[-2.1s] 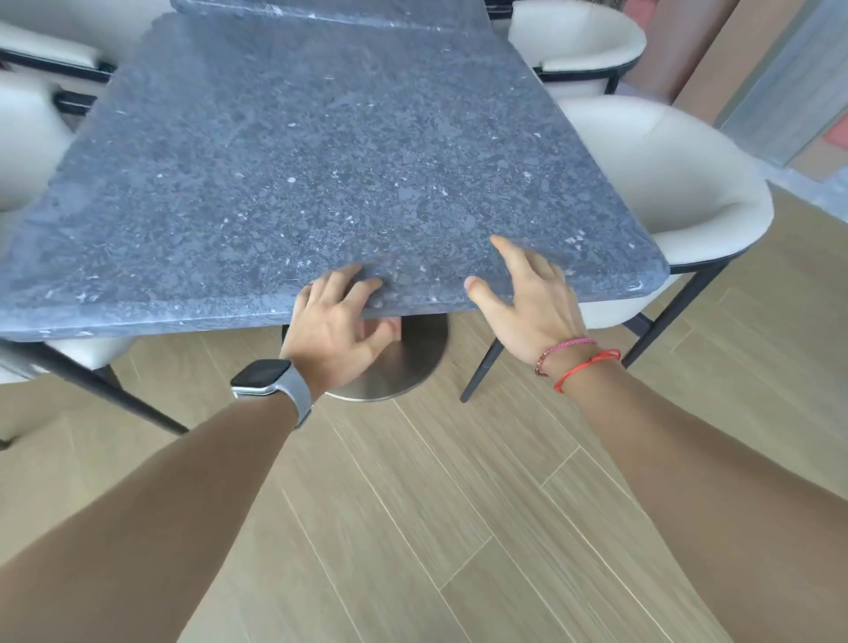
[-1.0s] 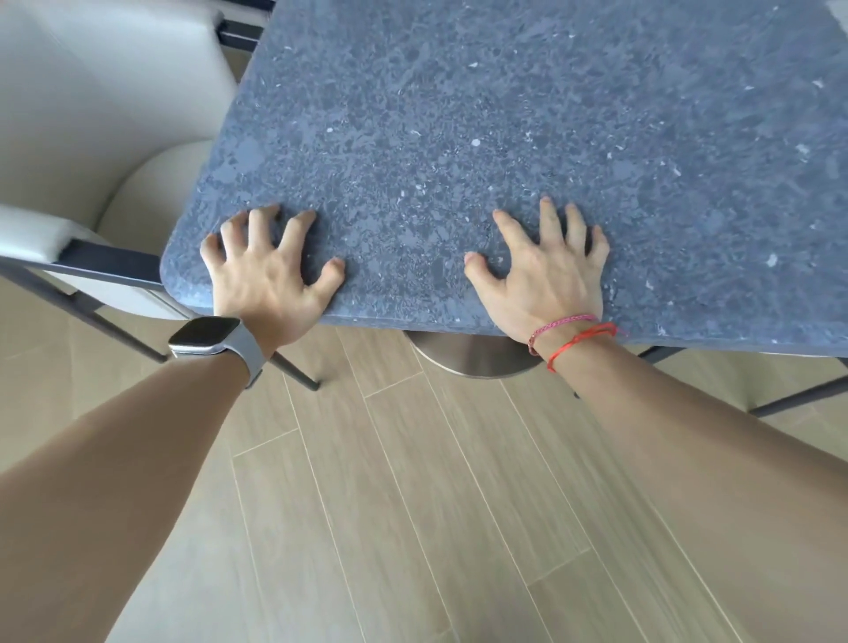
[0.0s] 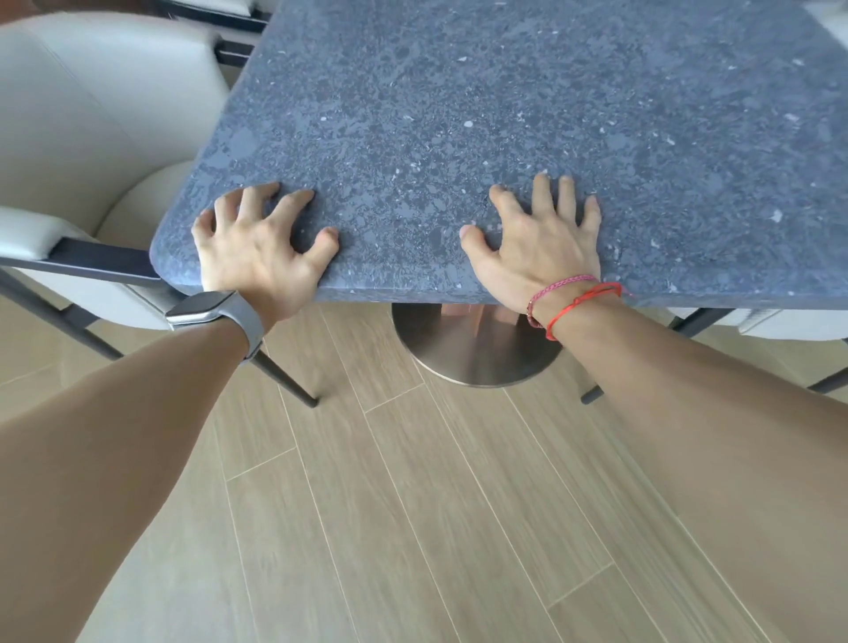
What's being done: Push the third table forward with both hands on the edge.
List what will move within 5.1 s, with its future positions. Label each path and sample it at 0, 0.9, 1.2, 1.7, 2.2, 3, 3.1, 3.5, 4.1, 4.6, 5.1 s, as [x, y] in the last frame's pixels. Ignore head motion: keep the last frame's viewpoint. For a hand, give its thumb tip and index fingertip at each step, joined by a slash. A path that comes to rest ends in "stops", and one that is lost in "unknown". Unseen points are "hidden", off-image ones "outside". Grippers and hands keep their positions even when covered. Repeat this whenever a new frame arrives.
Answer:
gray stone-top pedestal table: [523, 80] [472, 93] [466, 88] [464, 88] [459, 76] [459, 64] [455, 66] [443, 65] [435, 65] [463, 50] [522, 30]
left hand: [332, 225]/[307, 194] [331, 222]/[308, 199] [332, 223]/[308, 200] [314, 202]/[296, 179] [303, 186]/[289, 162] [299, 178]/[287, 154] [297, 176]/[287, 154] [287, 165]/[278, 142] [282, 156]/[275, 137] [281, 156]/[274, 133] [380, 203]/[367, 174]
right hand: [468, 228]/[496, 195] [463, 225]/[491, 195] [461, 223]/[488, 197] [438, 208]/[469, 184] [422, 197]/[457, 179] [415, 189]/[450, 175] [413, 189]/[448, 176] [399, 177]/[437, 169] [392, 172]/[429, 167] [394, 177]/[433, 162] [406, 177]/[432, 170]

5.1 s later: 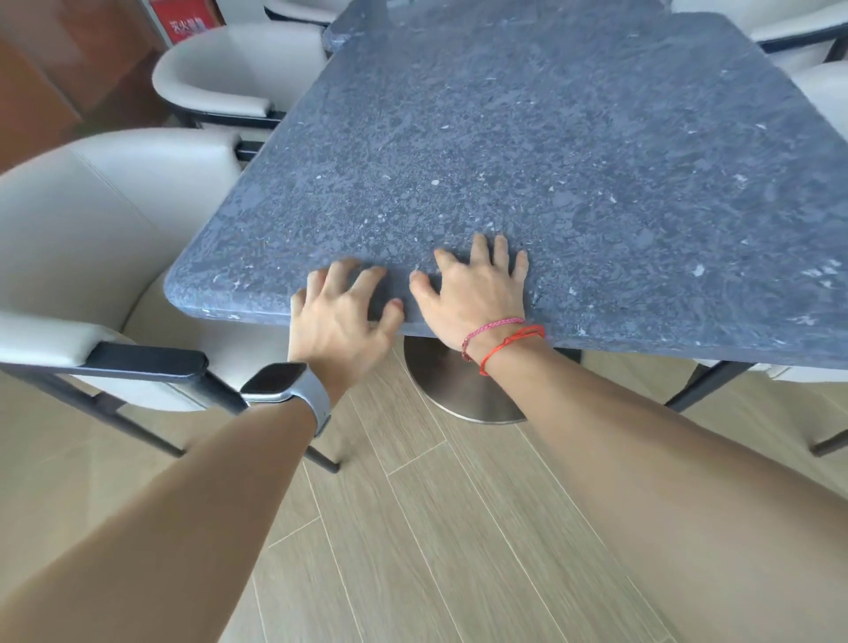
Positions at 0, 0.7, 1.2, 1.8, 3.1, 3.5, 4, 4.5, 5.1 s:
gray stone-top pedestal table: [517, 139] [538, 156] [550, 178] [565, 172] [554, 175] [547, 167] [556, 144] [542, 163] [458, 166]
left hand: [395, 299]/[380, 271] [640, 295]/[603, 256] [638, 297]/[600, 254] [640, 294]/[601, 252] [644, 295]/[598, 261] [641, 295]/[596, 260] [605, 302]/[576, 270] [347, 298]/[334, 270] [358, 273]/[338, 247]
right hand: [418, 273]/[442, 259] [738, 274]/[742, 262] [770, 286]/[765, 259] [781, 288]/[760, 260] [778, 288]/[755, 262] [782, 291]/[768, 265] [712, 284]/[740, 258] [398, 288]/[417, 268] [381, 280]/[408, 250]

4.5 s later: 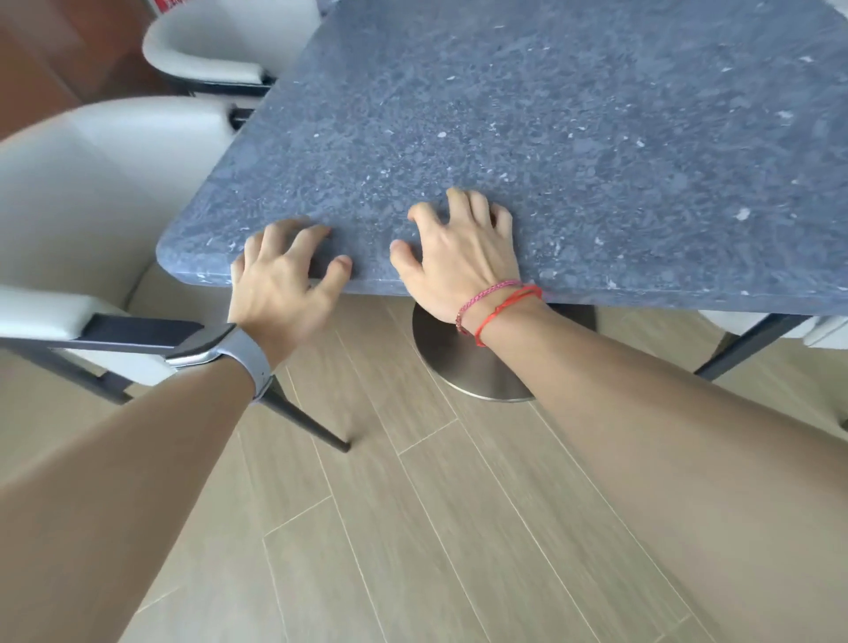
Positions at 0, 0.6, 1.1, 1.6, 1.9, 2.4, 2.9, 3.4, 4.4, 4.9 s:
gray stone-top pedestal table: [556, 93] [455, 105] [419, 110] [434, 109] [455, 106] [561, 65] [580, 101] [563, 123] [542, 128] [549, 134]
left hand: [344, 255]/[330, 229] [356, 231]/[334, 206] [355, 232]/[336, 209] [353, 232]/[337, 207] [347, 231]/[335, 206] [420, 220]/[417, 199] [536, 233]/[504, 203] [532, 235]/[506, 201] [528, 227]/[494, 212] [526, 229]/[494, 211]
right hand: [399, 244]/[420, 225] [381, 237]/[410, 206] [378, 237]/[410, 207] [377, 236]/[411, 210] [378, 239]/[409, 210] [444, 217]/[455, 227] [685, 235]/[711, 202] [624, 242]/[635, 206] stops

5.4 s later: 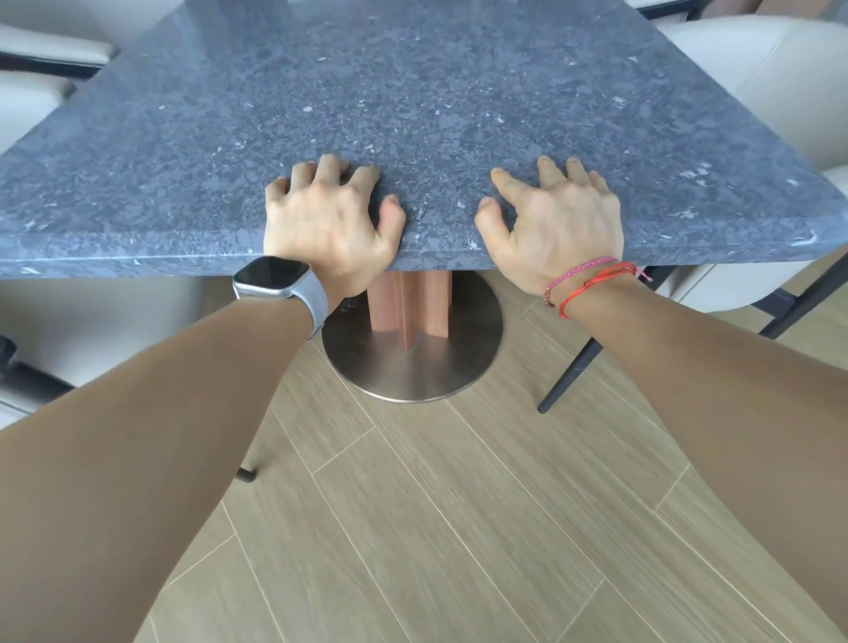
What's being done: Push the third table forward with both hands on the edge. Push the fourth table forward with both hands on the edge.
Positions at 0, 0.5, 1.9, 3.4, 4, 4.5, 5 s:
gray stone-top pedestal table: [398, 77] [406, 83] [386, 92] outside stops

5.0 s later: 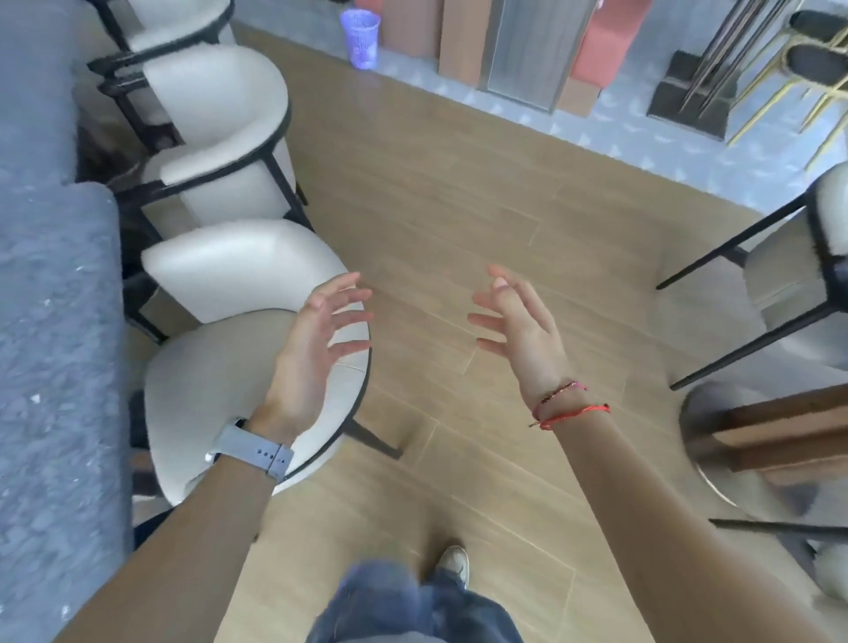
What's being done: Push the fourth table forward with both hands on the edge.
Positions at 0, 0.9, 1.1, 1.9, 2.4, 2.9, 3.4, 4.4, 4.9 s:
gray stone-top pedestal table: [46, 424] [46, 424] [46, 424] [46, 424] [46, 424] [46, 424] outside outside outside
left hand: [321, 294]/[361, 280] [259, 145]/[276, 144] [249, 132]/[258, 133] [177, 231]/[163, 251] [128, 264]/[118, 271] [114, 316]/[97, 347] [79, 361]/[37, 394] [72, 357]/[42, 386] [76, 357]/[51, 384]
right hand: [492, 281]/[476, 265] [330, 92]/[314, 96] [302, 84]/[285, 88] [172, 158]/[156, 171] [129, 207]/[114, 222] [96, 281]/[78, 288] [73, 327]/[36, 324] [68, 322]/[38, 323] [73, 321]/[47, 322]

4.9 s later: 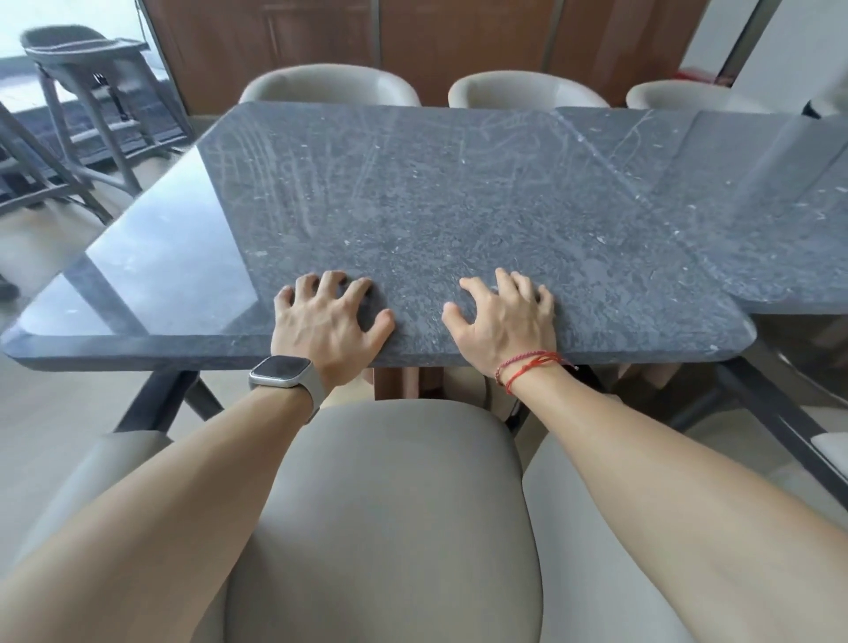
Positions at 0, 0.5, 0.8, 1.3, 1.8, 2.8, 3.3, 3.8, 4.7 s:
gray stone-top pedestal table: [398, 199] [402, 192] [398, 189] [402, 189] [402, 188] [402, 180] [399, 185] [400, 179] [402, 175]
left hand: [386, 309]/[367, 292] [387, 305]/[366, 285] [387, 306]/[366, 286] [389, 306]/[367, 285] [389, 303]/[366, 282] [385, 292]/[365, 274] [403, 290]/[376, 275] [404, 284]/[376, 268] [404, 265]/[377, 250]
right hand: [452, 306]/[465, 287] [452, 302]/[464, 285] [452, 300]/[464, 287] [453, 302]/[463, 283] [449, 298]/[461, 279] [444, 292]/[461, 269] [451, 291]/[463, 270] [449, 287]/[461, 264] [445, 268]/[457, 248]

